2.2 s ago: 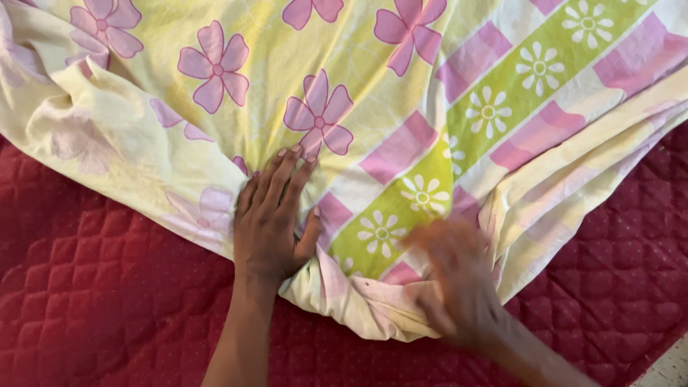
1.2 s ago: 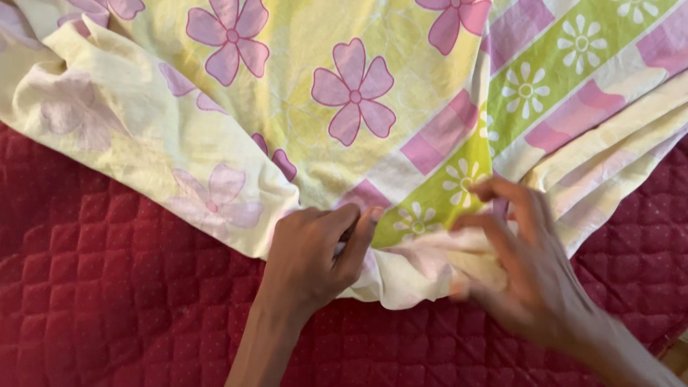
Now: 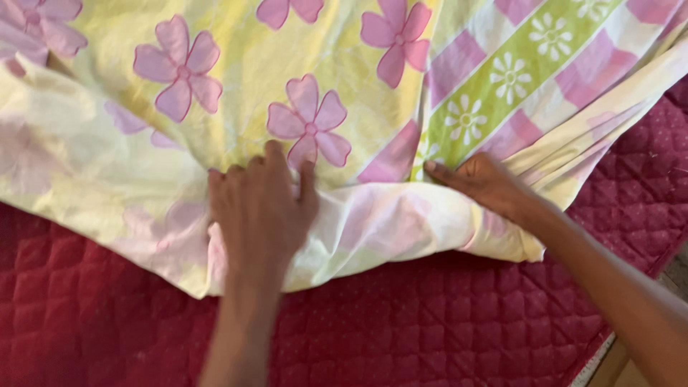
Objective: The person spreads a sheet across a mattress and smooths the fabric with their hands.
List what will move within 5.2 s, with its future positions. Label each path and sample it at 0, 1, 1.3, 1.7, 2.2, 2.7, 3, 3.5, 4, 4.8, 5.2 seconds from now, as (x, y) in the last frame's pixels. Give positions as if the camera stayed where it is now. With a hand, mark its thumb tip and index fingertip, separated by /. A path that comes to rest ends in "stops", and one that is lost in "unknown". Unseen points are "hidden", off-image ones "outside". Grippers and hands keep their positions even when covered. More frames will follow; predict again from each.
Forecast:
yellow floral bed sheet: (312, 124) (405, 98) (413, 94) (417, 93) (408, 74) (433, 57) (452, 30) (444, 22) (415, 33) (404, 31) outside
left hand: (308, 158)/(281, 172) (449, 176)/(434, 138) (455, 172)/(441, 141) (528, 199)/(495, 214) (444, 104)/(415, 120) (536, 92)/(504, 56) (530, 93)/(501, 56) (518, 94)/(496, 58) (518, 95)/(496, 59) (515, 95)/(491, 56) (518, 99)/(502, 56)
right hand: (434, 168)/(471, 203) (518, 231)/(504, 183) (572, 219)/(547, 173) (598, 159)/(580, 149) (552, 79)/(565, 98) (567, 76)/(572, 86) (561, 127)/(544, 90) (547, 125)/(533, 79) (612, 35)/(611, 0) (625, 26)/outside (636, 24)/outside

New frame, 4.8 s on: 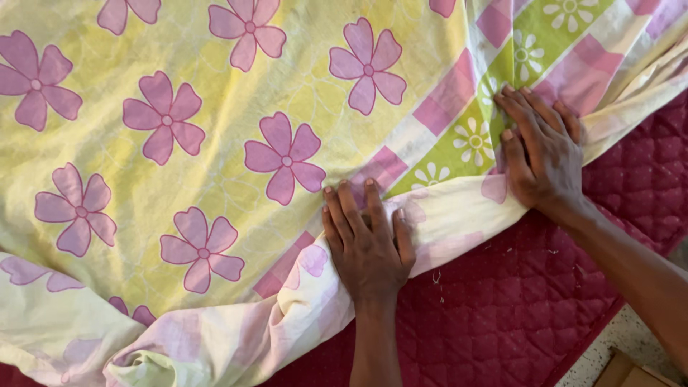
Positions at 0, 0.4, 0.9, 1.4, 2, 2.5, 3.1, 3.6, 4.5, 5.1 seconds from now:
yellow floral bed sheet: (285, 156) (307, 129) (388, 99) (389, 87) (395, 74) (389, 72) (395, 45) (402, 7) (368, 30) (356, 47)
left hand: (397, 212)/(366, 179) (401, 215)/(376, 180) (489, 163)/(480, 157) (505, 136)/(491, 145) (449, 108)/(463, 154) (441, 85)/(431, 141) (524, 68)/(486, 29) (511, 69)/(482, 28) (511, 72)/(481, 29) (371, 130)/(362, 87)
right hand: (509, 137)/(502, 98) (517, 136)/(510, 95) (525, 133)/(512, 100) (558, 181)/(544, 143) (583, 171)/(569, 141) (563, 76)/(553, 89) (549, 0)/(553, 12) (564, 66)/(566, 42) (532, 72)/(513, 33) (532, 68)/(510, 37)

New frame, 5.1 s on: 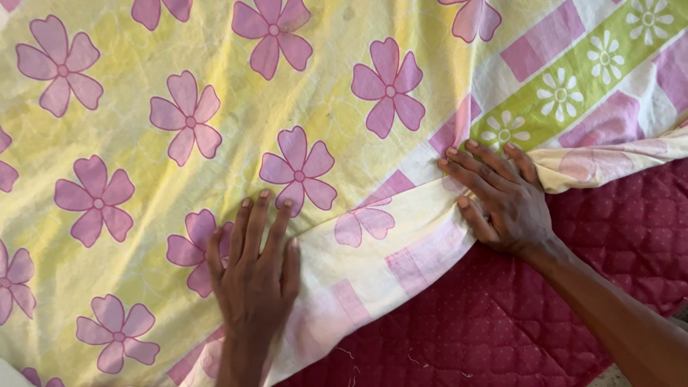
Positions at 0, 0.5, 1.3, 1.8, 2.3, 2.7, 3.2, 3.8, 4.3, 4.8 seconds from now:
yellow floral bed sheet: (285, 161) (293, 144) (320, 126) (365, 100) (450, 76) (437, 90) (421, 93) (399, 76) (395, 77) (395, 60)
left hand: (290, 243)/(284, 204) (435, 228)/(431, 183) (454, 184)/(453, 135) (459, 185)/(457, 132) (461, 183)/(456, 131) (457, 183)/(454, 129) (455, 183)/(452, 132) (453, 183)/(451, 131) (458, 183)/(458, 165) (412, 130)/(400, 133)
right hand: (462, 198)/(445, 164) (463, 197)/(446, 162) (468, 195)/(456, 164) (471, 197)/(457, 169) (543, 185)/(538, 141) (616, 131)/(614, 118) (624, 153)/(617, 137) (573, 92)/(562, 95) (532, 68)/(576, 90) (525, 57)/(588, 72)

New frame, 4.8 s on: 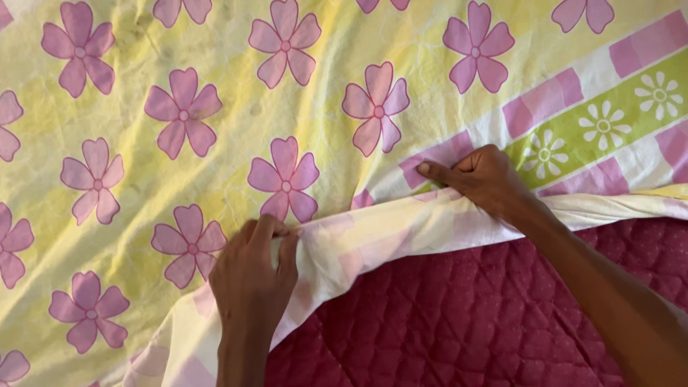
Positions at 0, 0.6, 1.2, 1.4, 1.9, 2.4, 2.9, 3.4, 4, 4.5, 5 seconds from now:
yellow floral bed sheet: (288, 161) (320, 164) (349, 147) (347, 146) (339, 149) (317, 152) (314, 138) (339, 131) (457, 113) (490, 111) (475, 102)
left hand: (292, 230)/(280, 230) (418, 202)/(400, 162) (415, 200)/(401, 160) (413, 202)/(399, 162) (412, 203)/(396, 163) (410, 202)/(394, 164) (411, 200)/(395, 159) (412, 204)/(396, 164) (477, 192)/(453, 161) (555, 169)/(541, 141) (551, 168)/(539, 141)
right hand: (422, 171)/(475, 197) (424, 172)/(468, 207) (470, 211)/(460, 175) (497, 184)/(507, 148) (472, 206)/(471, 166) (428, 225)/(431, 189) (523, 178)/(534, 145) (559, 171)/(542, 137) (578, 164)/(557, 135) (617, 206)/(599, 146) outside

